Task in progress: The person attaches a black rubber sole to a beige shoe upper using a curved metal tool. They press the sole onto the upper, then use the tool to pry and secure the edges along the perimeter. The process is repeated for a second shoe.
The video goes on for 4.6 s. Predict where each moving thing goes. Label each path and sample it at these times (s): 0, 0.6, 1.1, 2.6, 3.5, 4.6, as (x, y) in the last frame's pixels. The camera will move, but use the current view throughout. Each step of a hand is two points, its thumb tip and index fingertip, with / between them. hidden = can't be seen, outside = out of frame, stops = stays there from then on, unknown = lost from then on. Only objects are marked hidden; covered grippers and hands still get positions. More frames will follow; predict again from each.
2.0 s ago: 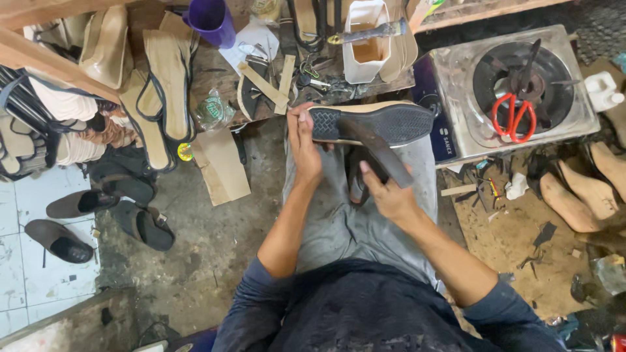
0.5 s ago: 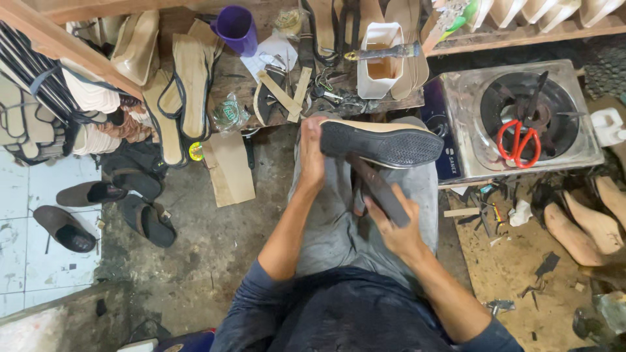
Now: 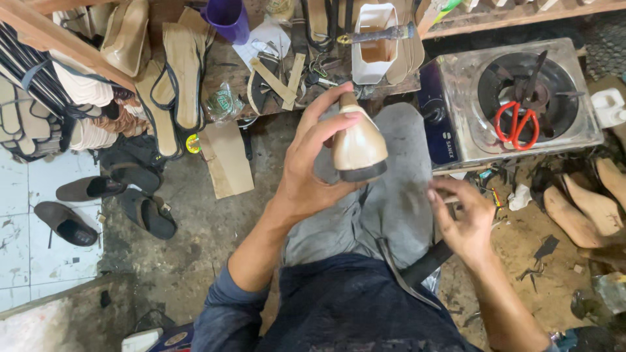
beige shoe with black sole on a last: (358, 140) (357, 167) (371, 164) (441, 140) (365, 163) outside
left hand: (369, 176)/(350, 121) (368, 195)/(345, 139) (387, 197)/(363, 134) (366, 118)/(350, 82) (331, 102)/(337, 85) outside
right hand: (430, 192)/(433, 180) (357, 210)/(382, 160) (350, 210)/(387, 139) (499, 153)/(498, 126) (373, 211)/(394, 172) (367, 189)/(360, 170)

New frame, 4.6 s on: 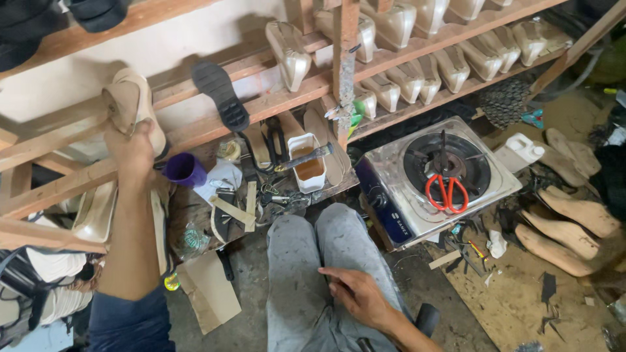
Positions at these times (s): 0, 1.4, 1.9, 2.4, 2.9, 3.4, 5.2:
beige shoe upper on a last: (289, 54) (289, 54) (289, 54) (289, 54) (286, 44) (272, 187) (261, 252)
left hand: (150, 114)/(123, 95) (284, 254)/(294, 272) (308, 278)/(308, 285) (296, 283)/(297, 289) (302, 284)/(303, 289) (216, 216)/(240, 187) (258, 240)/(245, 215)
right hand: (337, 289)/(324, 273) (337, 253)/(353, 197) (155, 35)/(149, 15) (268, 41)/(267, 26) (278, 40)/(288, 24) (304, 243)/(299, 196) unknown

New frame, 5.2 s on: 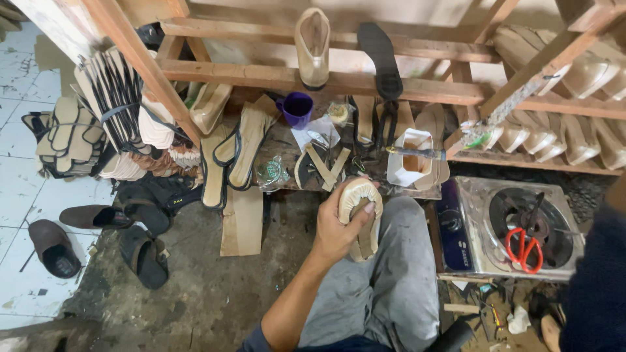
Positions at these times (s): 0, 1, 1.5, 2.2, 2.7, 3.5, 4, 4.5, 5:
beige shoe upper on a last: (360, 217) (370, 220) (372, 213) (373, 220) (375, 222) (374, 237) (366, 243) (343, 229) (333, 224)
black rubber sole: (380, 60) (415, 227) (376, 245) (369, 237) (369, 238) (364, 254) (359, 260) (326, 239) (309, 232)
left hand: (371, 206)/(366, 178) (368, 193)/(374, 173) (347, 189)/(378, 174) (389, 217)/(385, 185) (387, 215)/(386, 189) (381, 226)/(388, 206) (387, 235)/(385, 218) (335, 202)/(341, 190) (317, 191)/(324, 182)

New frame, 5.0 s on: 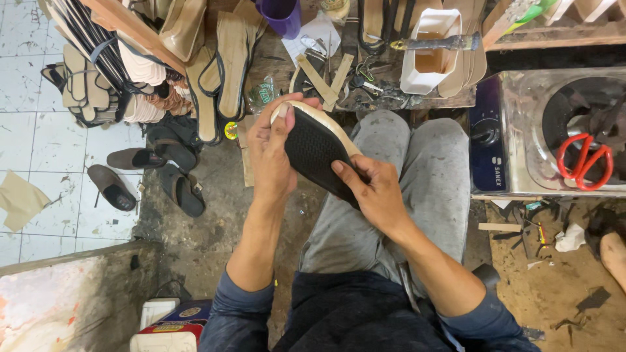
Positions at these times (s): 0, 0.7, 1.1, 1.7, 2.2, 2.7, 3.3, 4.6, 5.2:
beige shoe upper on a last: (321, 145) (325, 150) (342, 156) (410, 163) (401, 211) (402, 207) (402, 205) (414, 162) (411, 160)
black rubber sole: (320, 156) (319, 160) (330, 168) (419, 186) (402, 237) (400, 230) (400, 227) (415, 192) (410, 194)
left hand: (287, 107)/(300, 95) (330, 165)/(302, 113) (340, 174)/(321, 127) (376, 190)/(353, 164) (391, 232)/(384, 207) (396, 211)/(389, 199) (397, 206)/(387, 199) (430, 208)/(438, 158) (426, 200)/(427, 169)
right hand: (337, 164)/(351, 180) (341, 166)/(348, 181) (351, 179)/(358, 185) (464, 216)/(467, 189) (405, 235)/(430, 204) (416, 217)/(426, 205) (412, 214)/(423, 204) (430, 199)/(446, 183) (422, 196)/(446, 180)

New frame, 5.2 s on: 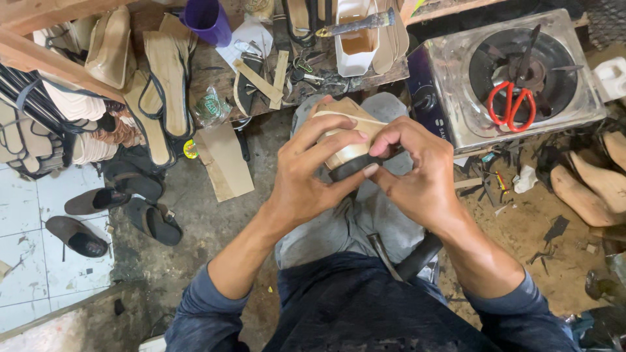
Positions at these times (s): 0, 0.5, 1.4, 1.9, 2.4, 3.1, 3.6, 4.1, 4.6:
beige shoe upper on a last: (347, 135) (320, 133) (337, 135) (329, 136) (334, 138) (329, 144) (332, 150) (333, 154) (350, 104)
black rubber sole: (354, 166) (327, 156) (330, 152) (331, 151) (346, 152) (348, 161) (351, 166) (352, 170) (352, 124)
left hand: (369, 168)/(360, 139) (328, 162)/(318, 127) (326, 155)/(308, 133) (325, 153)/(305, 138) (350, 155)/(342, 133) (369, 160)/(372, 132) (379, 161)/(377, 138) (379, 167)/(376, 142) (352, 143)/(322, 97)
right hand: (367, 166)/(381, 145) (333, 163)/(346, 143) (342, 153)/(347, 141) (335, 151)/(354, 127) (362, 152)/(373, 137) (383, 156)/(392, 142) (388, 161)/(395, 134) (391, 165)/(388, 143) (360, 146)/(393, 92)

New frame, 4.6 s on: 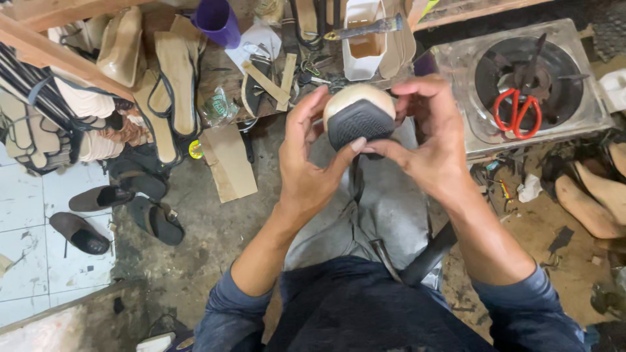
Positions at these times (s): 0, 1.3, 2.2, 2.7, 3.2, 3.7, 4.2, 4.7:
beige shoe upper on a last: (359, 106) (352, 151) (346, 146) (338, 143) (344, 147) (347, 147) (344, 146) (337, 147)
black rubber sole: (360, 125) (347, 178) (342, 173) (340, 165) (347, 169) (350, 167) (348, 164) (342, 169)
left hand: (360, 144)/(331, 98) (335, 183)/(333, 152) (333, 181)/(319, 148) (316, 172)/(308, 147) (346, 176)/(337, 168) (352, 172)/(340, 167) (353, 170)/(342, 166) (338, 177)/(331, 163)
right hand: (367, 147)/(402, 95) (345, 184)/(355, 166) (344, 179)/(351, 166) (370, 173)/(370, 140) (384, 171)/(386, 153) (383, 170)/(388, 141) (370, 166)/(367, 135) (363, 173)/(357, 160)

